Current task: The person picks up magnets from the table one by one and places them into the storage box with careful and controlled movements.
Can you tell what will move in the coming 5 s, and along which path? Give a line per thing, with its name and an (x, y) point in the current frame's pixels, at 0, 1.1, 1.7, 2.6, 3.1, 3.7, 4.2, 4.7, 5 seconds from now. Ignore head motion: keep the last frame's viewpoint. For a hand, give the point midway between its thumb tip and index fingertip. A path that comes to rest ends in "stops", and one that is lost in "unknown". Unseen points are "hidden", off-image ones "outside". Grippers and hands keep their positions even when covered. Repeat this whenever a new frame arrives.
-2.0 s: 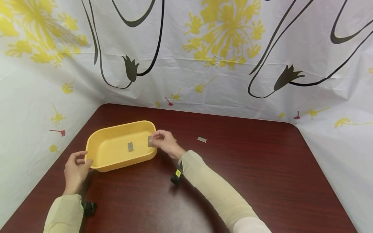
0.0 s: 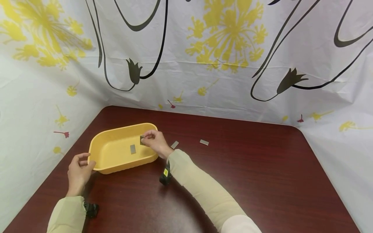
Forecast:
small gray rectangular magnet: (142, 140) (140, 139) (137, 140) (138, 142) (139, 142) (142, 150) stops

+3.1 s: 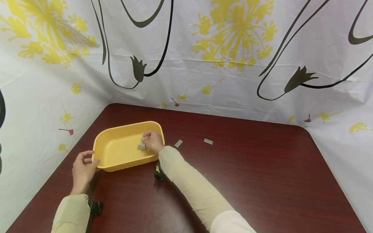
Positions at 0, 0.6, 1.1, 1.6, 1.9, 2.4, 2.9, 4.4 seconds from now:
small gray rectangular magnet: (143, 140) (145, 149) stops
right hand: (146, 139) (147, 138) (146, 137) (146, 136) (145, 135) (148, 135) (154, 136) (176, 142)

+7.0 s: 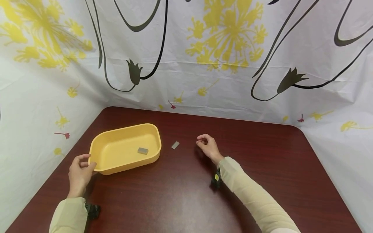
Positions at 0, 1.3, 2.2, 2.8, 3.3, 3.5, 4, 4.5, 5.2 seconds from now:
right hand: (200, 141) (210, 140) (210, 141) (210, 142) stops

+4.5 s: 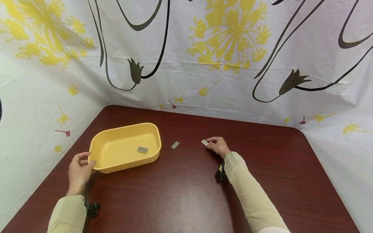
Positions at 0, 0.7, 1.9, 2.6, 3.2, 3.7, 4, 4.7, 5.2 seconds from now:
small gray rectangular magnet: (205, 143) (205, 144) (204, 144) (205, 144) (205, 145) (207, 144) (206, 144) (201, 142) (194, 141)
right hand: (210, 144) (210, 145) (209, 145) (209, 145) (210, 147) (212, 146) (210, 146) (206, 144) (199, 143)

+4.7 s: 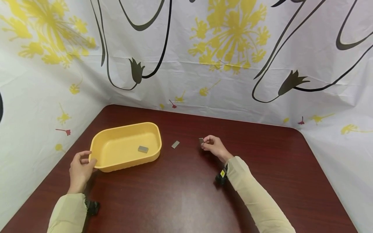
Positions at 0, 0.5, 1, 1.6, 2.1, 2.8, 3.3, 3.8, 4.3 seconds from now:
small gray rectangular magnet: (202, 142) (194, 140) (189, 139) (183, 137) (176, 133) (165, 132) (159, 135) (152, 136) (143, 138)
right hand: (206, 144) (199, 142) (193, 142) (187, 139) (181, 135) (169, 134) (163, 137) (155, 138) (147, 142)

